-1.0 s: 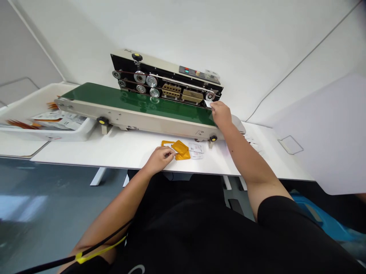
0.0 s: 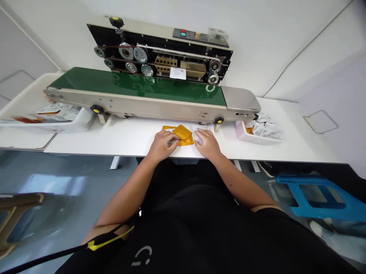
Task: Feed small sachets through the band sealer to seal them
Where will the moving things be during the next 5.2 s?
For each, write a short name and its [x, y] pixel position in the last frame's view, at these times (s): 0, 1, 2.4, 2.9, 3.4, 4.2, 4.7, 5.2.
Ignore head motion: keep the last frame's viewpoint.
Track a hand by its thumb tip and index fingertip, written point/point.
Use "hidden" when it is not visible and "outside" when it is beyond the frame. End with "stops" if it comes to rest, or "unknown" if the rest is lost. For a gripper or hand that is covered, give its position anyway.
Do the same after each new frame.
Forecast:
white printed sachet: [197, 138] [189, 142] [182, 141] [181, 143] [205, 112] [214, 76] [119, 71] [119, 71]
left hand: [177, 141]/[178, 140] [180, 144]/[180, 133] [179, 144]/[177, 136] [179, 147]/[179, 145] [176, 144]/[178, 138] [176, 144]/[176, 143] [177, 145]/[173, 149] [178, 145]/[174, 149]
right hand: [196, 140]/[193, 132] [192, 136]/[193, 134] [190, 141]/[187, 140] [190, 143]/[185, 142] [213, 112]/[215, 108] [218, 82]/[221, 76] [206, 107]/[202, 106] [196, 140]/[196, 130]

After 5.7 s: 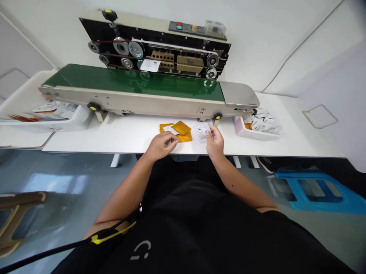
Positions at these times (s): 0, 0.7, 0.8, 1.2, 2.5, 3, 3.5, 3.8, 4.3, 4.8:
white printed sachet: [201, 134] [185, 142] [185, 142] [186, 143] [188, 154] [188, 154] [189, 151] stops
left hand: [177, 142]/[176, 143] [178, 142]/[177, 143] [176, 142]/[178, 143] [175, 141]/[177, 143] [180, 151]/[180, 152] [180, 151]/[180, 154] [180, 147]/[180, 150] [180, 144]/[177, 148] [180, 143]/[180, 145] [179, 144]/[177, 149]
right hand: [207, 132]/[205, 126] [190, 143]/[190, 140] [190, 144]/[190, 140] [191, 142]/[190, 138] [187, 150]/[184, 146] [187, 149]/[184, 145] [188, 146]/[186, 144] stops

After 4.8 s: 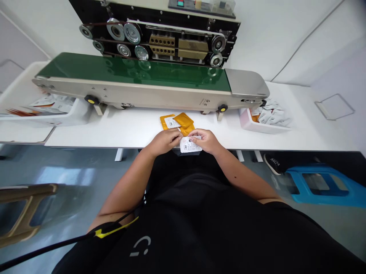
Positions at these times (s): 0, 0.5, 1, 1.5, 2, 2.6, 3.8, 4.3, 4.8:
white printed sachet: [190, 145] [189, 142] [191, 140] [188, 143] [220, 81] [221, 45] [44, 54] stops
orange sachet: [184, 120] [184, 120] [184, 120] [184, 120] [184, 120] [184, 120] [187, 121] [188, 117] [192, 118]
left hand: [181, 138]/[179, 143] [180, 135]/[179, 139] [177, 131]/[179, 134] [180, 135]/[177, 140] [176, 134]/[173, 139] [177, 135]/[172, 140] [169, 130]/[171, 124] [171, 126]/[174, 125] [169, 126]/[168, 127]
right hand: [190, 139]/[188, 137] [189, 138]/[187, 136] [191, 137]/[190, 135] [187, 141]/[185, 139] [214, 92]/[214, 96] [219, 60]/[225, 57] [188, 126]/[184, 119] [185, 126]/[182, 119] [181, 127]/[177, 127]

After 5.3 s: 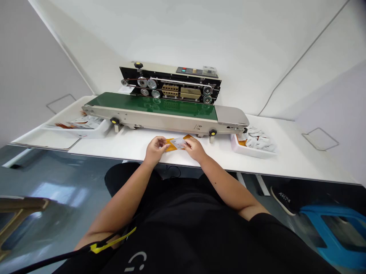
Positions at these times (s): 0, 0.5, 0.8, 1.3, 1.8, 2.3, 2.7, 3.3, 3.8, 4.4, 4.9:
white printed sachet: [178, 143] [177, 146] [177, 146] [176, 144] [230, 88] [208, 99] [197, 98] [172, 99] stops
orange sachet: [170, 145] [170, 145] [170, 145] [170, 145] [170, 145] [170, 145] [170, 145] [173, 146] [176, 149] [179, 146] [180, 146]
left hand: [169, 145]/[166, 142] [172, 145]/[167, 147] [172, 145]/[168, 147] [172, 146]/[168, 148] [169, 144]/[166, 146] [168, 144]/[166, 146] [169, 144]/[166, 147] [177, 150]/[175, 139] [182, 159]/[178, 138] [172, 146]/[171, 148] [174, 149]/[172, 149]
right hand: [183, 144]/[182, 146] [182, 147]/[182, 145] [183, 147]/[182, 144] [186, 142]/[182, 141] [237, 93]/[240, 89] [215, 105]/[216, 101] [206, 101]/[206, 100] [179, 150]/[175, 147] [180, 151]/[178, 140] [185, 146]/[183, 143] [187, 145]/[184, 146]

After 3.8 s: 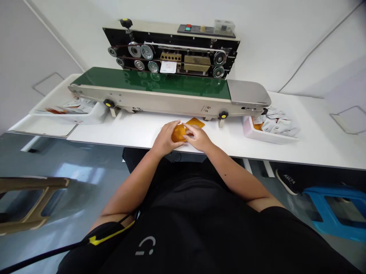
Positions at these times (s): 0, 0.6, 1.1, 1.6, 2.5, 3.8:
orange sachet: [179, 134] [183, 131] [184, 131] [181, 126] [212, 68] [77, 73]
left hand: [186, 144]/[181, 121] [175, 130]/[173, 132] [177, 134]/[175, 134] [173, 131]/[171, 130] [173, 131]/[172, 134] [175, 133]/[175, 134]
right hand: [184, 136]/[181, 124] [190, 131]/[187, 127] [192, 129]/[189, 130] [189, 123]/[187, 120] [221, 69]/[222, 68] [197, 117]/[198, 116]

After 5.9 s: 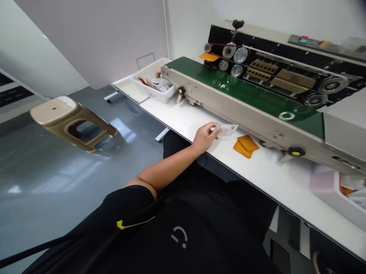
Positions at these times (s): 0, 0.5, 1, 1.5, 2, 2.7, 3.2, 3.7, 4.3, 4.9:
white printed sachet: [227, 129] [228, 131] [232, 127] [241, 144] [239, 145] [239, 146] [233, 152] [232, 148] [233, 151] [232, 153]
left hand: [222, 128]/[221, 129] [222, 129]/[221, 129] [222, 129]/[225, 127] [231, 145]/[238, 132] [230, 141]/[230, 136] [229, 139]/[227, 134] [229, 141]/[225, 140] [229, 138]/[226, 140] [231, 144]/[225, 145] [225, 143]/[224, 148]

